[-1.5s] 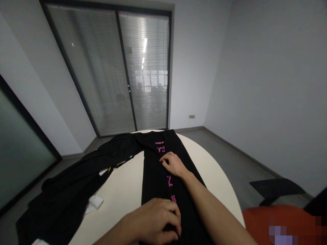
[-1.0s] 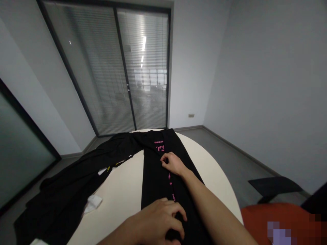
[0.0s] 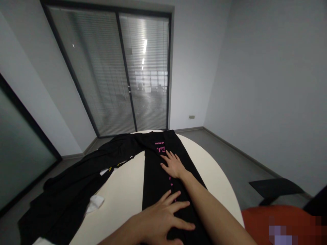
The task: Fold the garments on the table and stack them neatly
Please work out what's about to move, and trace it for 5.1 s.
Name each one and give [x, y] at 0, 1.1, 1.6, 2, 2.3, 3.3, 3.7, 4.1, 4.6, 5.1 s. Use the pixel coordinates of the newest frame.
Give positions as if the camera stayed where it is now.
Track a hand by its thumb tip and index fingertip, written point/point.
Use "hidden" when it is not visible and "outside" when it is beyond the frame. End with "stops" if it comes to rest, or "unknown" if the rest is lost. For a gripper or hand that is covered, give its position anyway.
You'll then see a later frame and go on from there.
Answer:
black T-shirt with pink print: [170, 182] [170, 179] [169, 167] [167, 167] [168, 167] [171, 175] [171, 178] stops
left hand: outside/[197, 229] [157, 181]/[158, 168] [157, 182]/[158, 168] [157, 183]/[159, 167] [157, 183]/[159, 166] [159, 184]/[161, 170] [158, 188]/[165, 177] [170, 207]/[178, 206] [176, 223]/[185, 206] [181, 243]/[189, 206]
right hand: [161, 164]/[161, 155] [160, 161]/[162, 155] [141, 145]/[143, 141] [155, 130]/[153, 132] [157, 133]/[158, 131] [161, 147]/[160, 144] [162, 154]/[162, 147] [167, 161]/[161, 157] [165, 160]/[163, 157] [165, 161]/[163, 156]

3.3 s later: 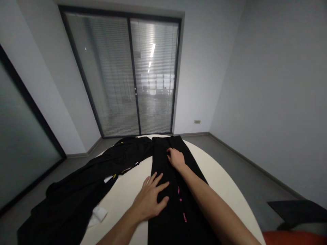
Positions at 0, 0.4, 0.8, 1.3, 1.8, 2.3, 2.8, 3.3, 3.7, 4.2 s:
black T-shirt with pink print: [178, 187] [178, 191] [180, 195] [180, 195] [180, 195] [180, 197] [180, 197] [181, 198] stops
left hand: [167, 199]/[169, 182] [166, 204]/[173, 192] [181, 230]/[189, 230] outside/[199, 232] outside/[204, 233] [151, 188]/[156, 188] [152, 196]/[158, 192] [155, 228]/[162, 216] [150, 221]/[157, 222] [140, 225]/[157, 229]
right hand: [168, 155]/[167, 152] [170, 163]/[169, 155] [175, 172]/[168, 166] [173, 170]/[171, 167] [172, 171]/[171, 166] [171, 173]/[170, 166] [179, 167]/[179, 163] [188, 170]/[188, 163] [193, 177]/[189, 167] [191, 179]/[187, 172]

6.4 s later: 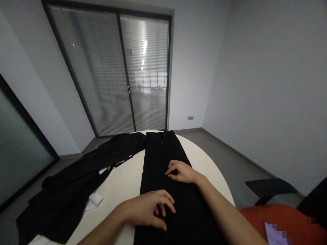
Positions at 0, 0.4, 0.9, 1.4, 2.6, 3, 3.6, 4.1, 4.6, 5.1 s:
black T-shirt with pink print: [170, 184] [170, 185] [170, 184] [170, 182] [169, 176] [168, 172] [169, 173] [167, 166] [166, 166] [165, 160]
left hand: [168, 237]/[176, 216] [138, 200]/[146, 194] [146, 198]/[150, 198] [154, 179]/[154, 178] [152, 177]/[159, 177] [151, 173]/[155, 171] [151, 175]/[152, 178] [147, 169]/[150, 165] [146, 174]/[153, 165] [146, 158]/[147, 158]
right hand: [170, 177]/[165, 174] [170, 177]/[166, 175] [170, 179]/[165, 177] [169, 194]/[164, 190] [172, 181]/[169, 175] [169, 171]/[166, 165] [175, 187]/[170, 181] [169, 170]/[168, 163] [189, 204]/[167, 173] [184, 148]/[177, 150]

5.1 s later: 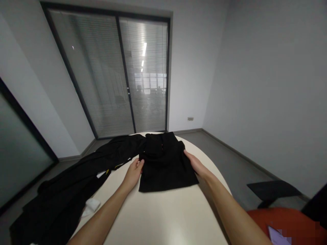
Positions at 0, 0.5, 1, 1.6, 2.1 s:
black T-shirt with pink print: [165, 163] [166, 164] [166, 164] [164, 163] [163, 171]
left hand: [145, 161]/[146, 161] [149, 166]/[144, 151] [145, 176]/[143, 164] [146, 192]/[151, 187] [140, 203]/[144, 201]
right hand: [184, 150]/[177, 152] [182, 154]/[182, 147] [183, 160]/[181, 152] [171, 199]/[167, 186] [168, 208]/[166, 202]

